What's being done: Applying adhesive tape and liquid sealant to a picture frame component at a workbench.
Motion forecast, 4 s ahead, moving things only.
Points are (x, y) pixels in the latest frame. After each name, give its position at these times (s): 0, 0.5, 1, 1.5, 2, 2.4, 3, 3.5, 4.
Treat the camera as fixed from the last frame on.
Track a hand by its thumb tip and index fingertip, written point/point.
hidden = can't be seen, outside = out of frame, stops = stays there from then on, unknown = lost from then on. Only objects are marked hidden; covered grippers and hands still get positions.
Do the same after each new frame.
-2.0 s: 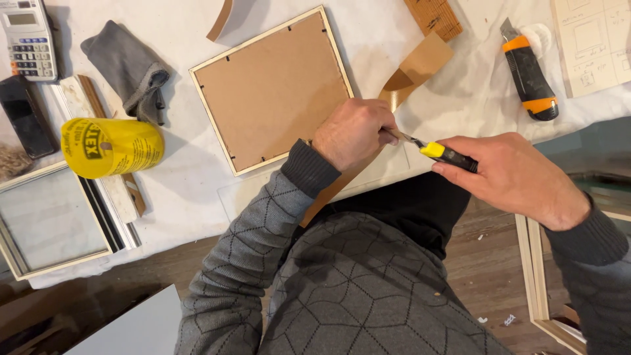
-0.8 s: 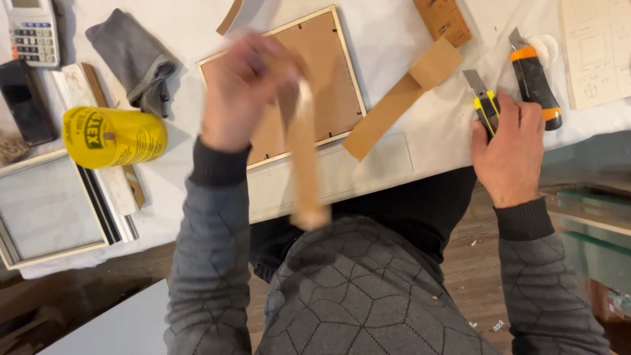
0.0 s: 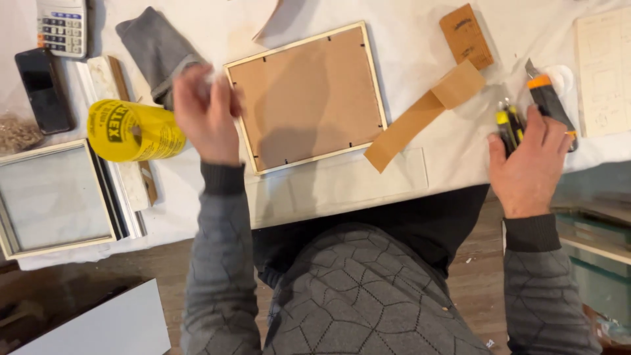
yellow and black utility knife: (510, 130) (531, 131) stops
brown paper tape strip: (271, 18) (271, 18) (192, 135) (353, 189) (367, 198) (349, 197) (363, 240) (364, 248) (384, 270)
left hand: (220, 79)/(210, 72) (217, 172)/(213, 170) (230, 173)/(182, 160) (323, 247)/(316, 236) (303, 263)/(300, 247) (265, 236)/(260, 226) (301, 227)/(302, 211) (291, 238)/(287, 230) (306, 232)/(306, 209)
right hand: (490, 142)/(525, 115) (333, 83)/(320, 67) (230, 161)/(213, 154) (364, 152)/(361, 140) (406, 148)/(401, 143) (418, 163)/(417, 161) (364, 211)/(356, 200) (345, 208)/(333, 204) (338, 212)/(338, 204)

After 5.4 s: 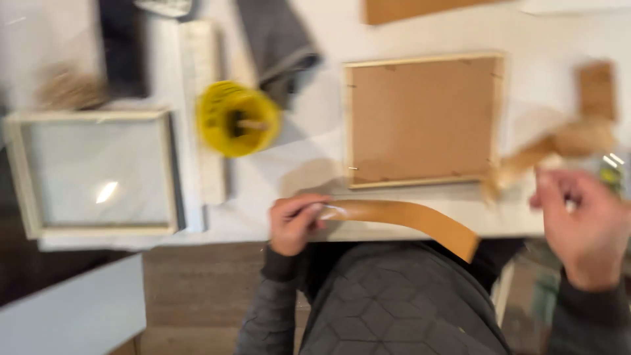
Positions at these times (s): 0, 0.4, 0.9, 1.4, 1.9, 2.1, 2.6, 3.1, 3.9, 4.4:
brown paper tape strip: (404, 214) (379, 207) (375, 199) (394, 184) (424, 210) (418, 219) (415, 206) stops
roll of brown paper tape: (584, 139) outside (557, 168) (550, 77) stops
left hand: (318, 206)/(327, 199) (319, 198)/(324, 191) (323, 195)/(327, 189) (334, 194)/(339, 189) (357, 217)/(366, 218) (362, 217)/(367, 213) (367, 213)/(363, 198) (351, 194)/(349, 168) (307, 186)/(297, 179) (266, 161)/(257, 161)
right hand: (545, 182)/(542, 180) (594, 165)/outside (532, 181)/(577, 143) (517, 155)/(529, 131) (526, 222)/(517, 221) (516, 223)/(516, 216) (483, 214)/(501, 199) (498, 193)/(507, 180) (505, 199)/(510, 197) (441, 189)/(444, 181)

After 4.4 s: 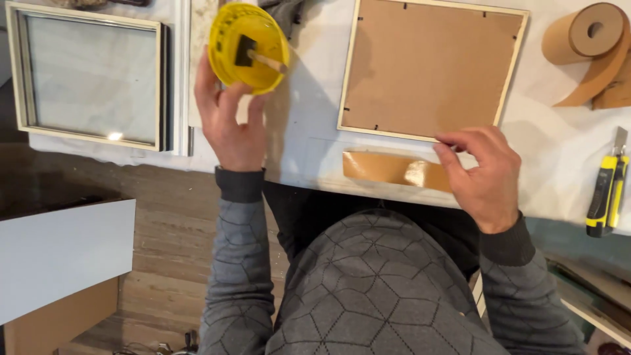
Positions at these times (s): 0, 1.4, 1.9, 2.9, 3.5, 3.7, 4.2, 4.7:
yellow plastic cup: (247, 49) (261, 62) (267, 60) stops
foam brush with wooden handle: (258, 57) (253, 69) (366, 59) (478, 177) (423, 186) (417, 182) (569, 217) (433, 180)
left hand: (261, 90)/(250, 85) (287, 92)/(197, 61) (280, 103)/(199, 79) (389, 211)/(383, 180) (388, 210)/(382, 181) (387, 210)/(382, 182) stops
right hand: (439, 146)/(444, 137) (229, 60)/(234, 46) (461, 58)/(441, 49) (547, 176)/(520, 177) (436, 194)/(458, 189) (419, 190)/(435, 180) (564, 222)/(569, 220) (451, 180)/(462, 184)

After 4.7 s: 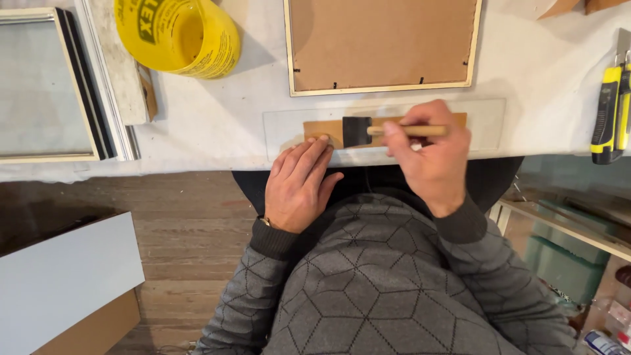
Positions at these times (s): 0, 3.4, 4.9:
yellow and black utility knife: (611, 108) (470, 171) (446, 163)
foam brush with wooden handle: (389, 131) (521, 91) (307, 126)
left hand: (338, 175)/(329, 147) (500, 218)/(528, 198) (483, 202)/(493, 188)
right hand: (400, 125)/(415, 127) (578, 80)/(570, 81) (314, 148)/(319, 135)

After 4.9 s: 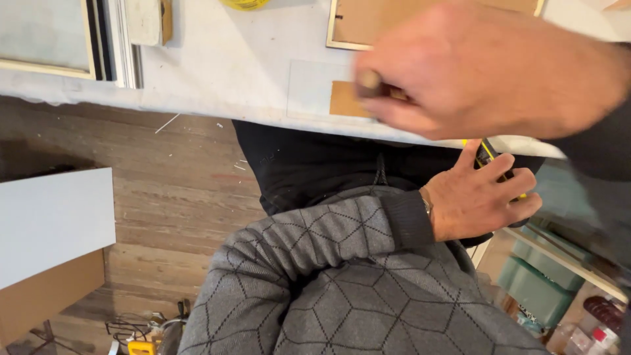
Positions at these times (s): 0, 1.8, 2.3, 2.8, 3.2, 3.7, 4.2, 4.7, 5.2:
yellow and black utility knife: (490, 161) (498, 171) (328, 149) (325, 141) (301, 135) (248, 81) (230, 76) (221, 99) (221, 99)
brown paper tape strip: (345, 99) (345, 99) (345, 99) (345, 99) (345, 99) (345, 99) (345, 99) (345, 99) (453, 104)
foam brush with wooden handle: (371, 84) (334, 24) (434, 94) (587, 109) (579, 134) (517, 30) outside outside outside
left hand: (513, 210)/(527, 197) (507, 221)/(545, 213) (351, 154)/(331, 132) (347, 143)/(331, 113) (325, 144)/(297, 110) (255, 96)/(233, 52) (244, 96)/(231, 72) (295, 105)/(301, 87) (326, 118)/(345, 100)
right hand: (372, 109)/(380, 96) (374, 53)/(363, 42) (452, 99)/(447, 90) (600, 124)/(598, 124) (603, 150)/(596, 147) (541, 64)/(553, 56) outside (561, 127)/(561, 118) (521, 135)/(525, 126)

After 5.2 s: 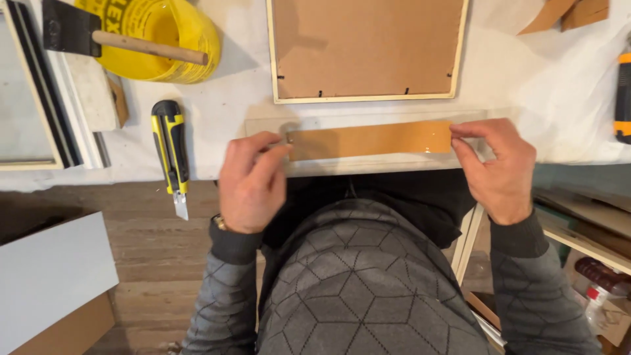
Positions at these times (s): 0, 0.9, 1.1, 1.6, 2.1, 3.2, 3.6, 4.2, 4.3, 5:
brown paper tape strip: (370, 140) (365, 131) (364, 109) (358, 97) (345, 92) (331, 93) (331, 93) (352, 87) (356, 86) (362, 87)
left hand: (272, 161)/(284, 143) (284, 140)/(272, 134) (279, 107)/(271, 101) (285, 95)/(265, 72) (363, 155)/(330, 101) (367, 158)/(329, 101) (367, 158)/(328, 100) (366, 152)/(319, 100) (366, 151)/(320, 100) (292, 114)/(264, 90)
right hand: (457, 140)/(458, 131) (468, 106)/(469, 106) (459, 93)/(462, 97) (454, 88)/(456, 93) (447, 86)/(450, 90) (441, 84)/(447, 87) (443, 82)/(449, 86) (451, 86)/(453, 91) stops

